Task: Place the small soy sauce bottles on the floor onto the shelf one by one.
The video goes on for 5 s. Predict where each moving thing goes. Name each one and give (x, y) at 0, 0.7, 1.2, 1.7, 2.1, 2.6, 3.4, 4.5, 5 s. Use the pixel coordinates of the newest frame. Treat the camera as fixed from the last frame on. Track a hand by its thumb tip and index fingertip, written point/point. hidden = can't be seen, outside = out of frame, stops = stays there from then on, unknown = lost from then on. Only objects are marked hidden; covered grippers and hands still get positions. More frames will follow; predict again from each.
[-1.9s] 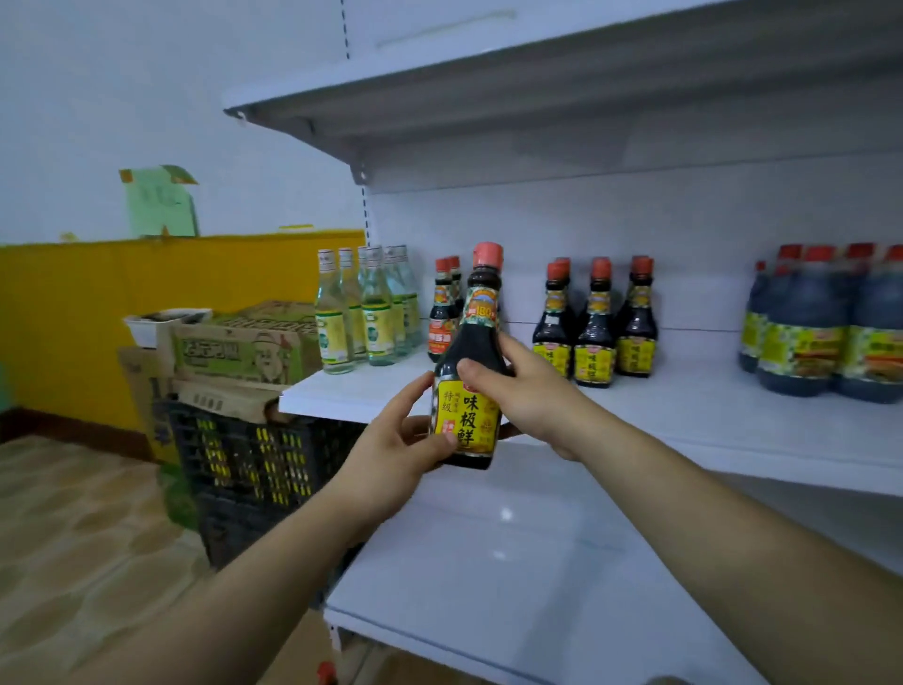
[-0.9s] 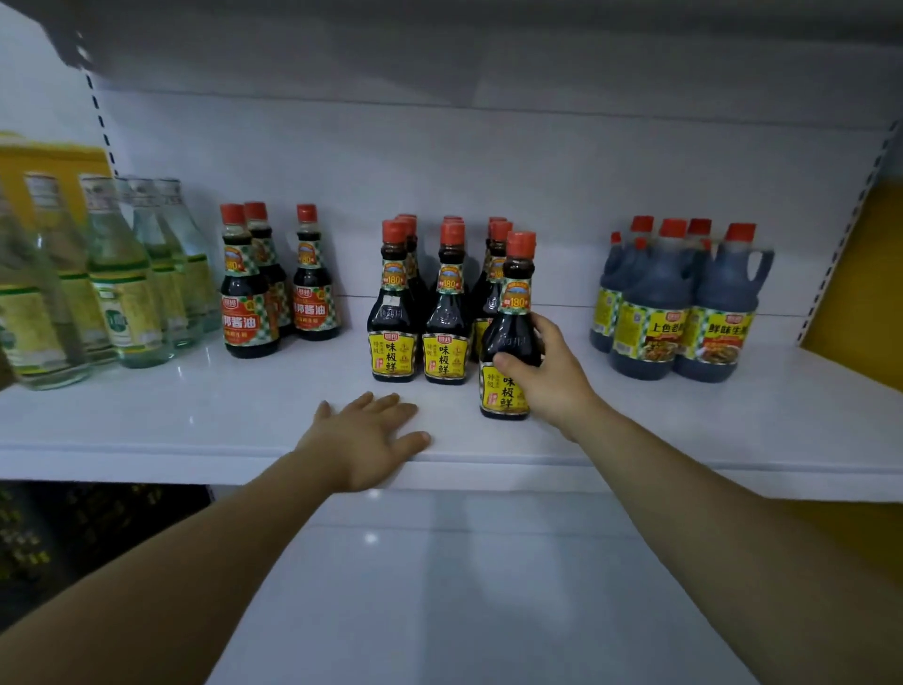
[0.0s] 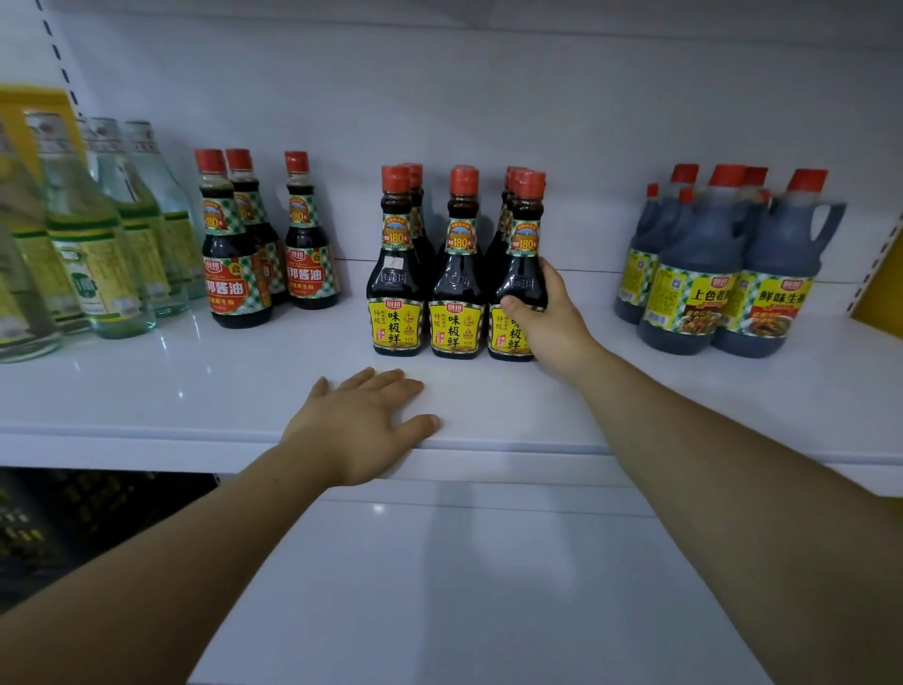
clear white vinegar bottle: hidden hidden outside outside outside outside outside outside (20, 293)
left hand: (431, 413)/(421, 375) (347, 425)/(327, 364) (77, 614)/(71, 468) outside outside outside outside outside outside
right hand: (500, 300)/(527, 259) (455, 283)/(509, 228) (64, 459)/(166, 302) outside outside outside outside unknown

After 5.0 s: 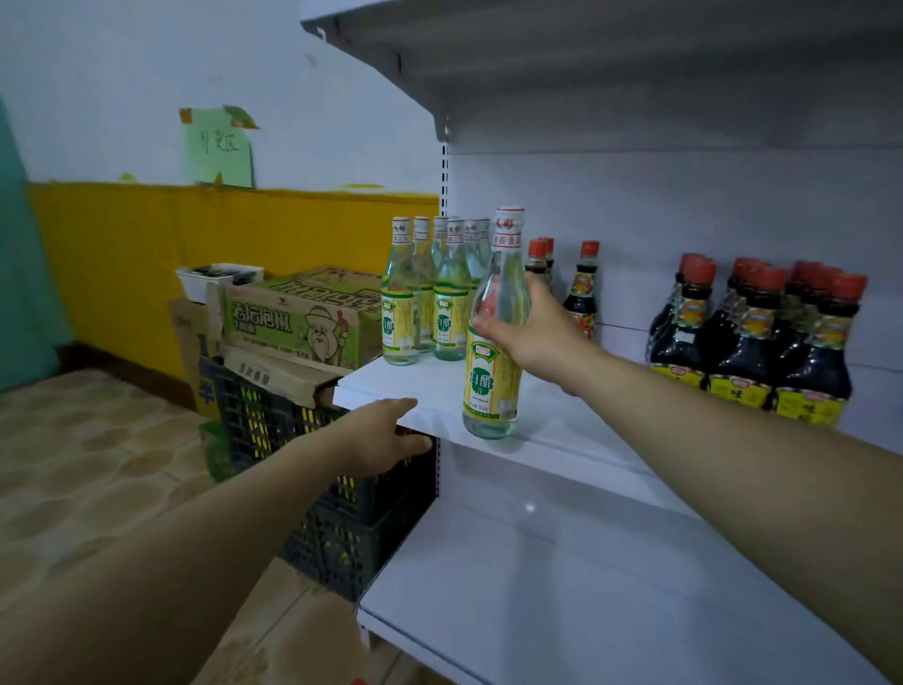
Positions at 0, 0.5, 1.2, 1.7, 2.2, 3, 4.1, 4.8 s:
clear white vinegar bottle: (497, 333) (458, 317) (443, 301) (434, 299) stops
soy sauce bottle with red label: outside outside outside outside outside outside outside (323, 576)
left hand: (431, 435)/(415, 390) (433, 398)/(415, 371) (442, 359)/(388, 321) (439, 361)/(388, 320) (436, 364)/(390, 321) (347, 643)/(323, 566) outside (339, 670)/(305, 570)
right hand: (466, 312)/(504, 274) (438, 305)/(474, 278) (424, 291)/(463, 265) (417, 291)/(455, 267) (412, 293)/(462, 263) (333, 532)/(365, 469) outside (326, 479)/(341, 467)

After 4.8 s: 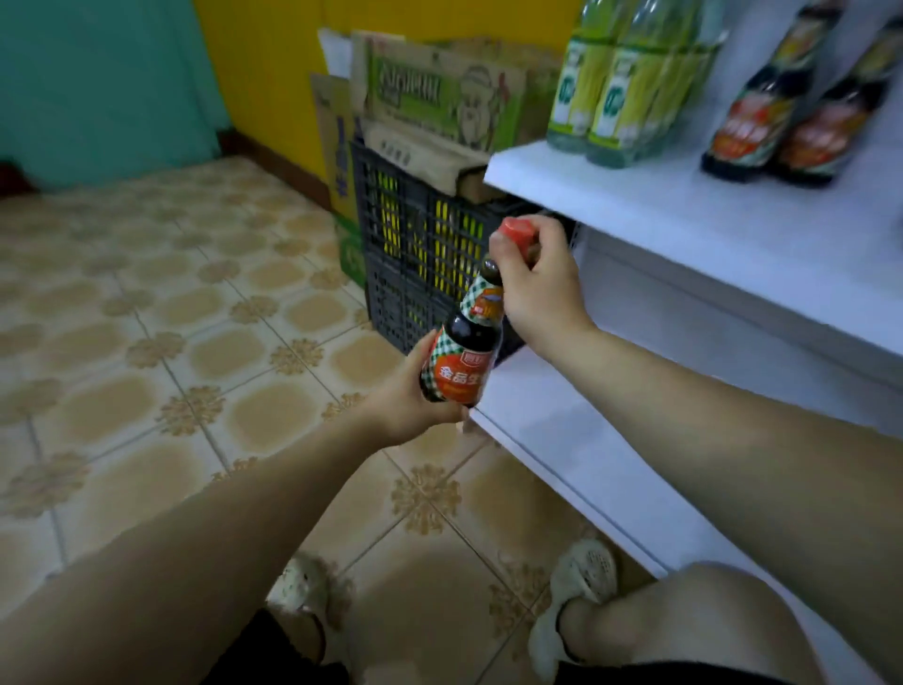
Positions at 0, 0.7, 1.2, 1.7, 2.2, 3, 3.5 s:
soy sauce bottle with red label: (470, 329) hidden outside outside (876, 104) (850, 99) (853, 96)
left hand: (468, 414)/(443, 331) (773, 200)/(742, 81) (842, 254)/(872, 158) (754, 216)/(730, 182) (743, 222)/(711, 197) stops
right hand: (491, 230)/(505, 226) outside (878, 128)/outside (873, 132)/outside (821, 131)/(877, 95) (815, 124)/(867, 94) (820, 121)/(870, 101)

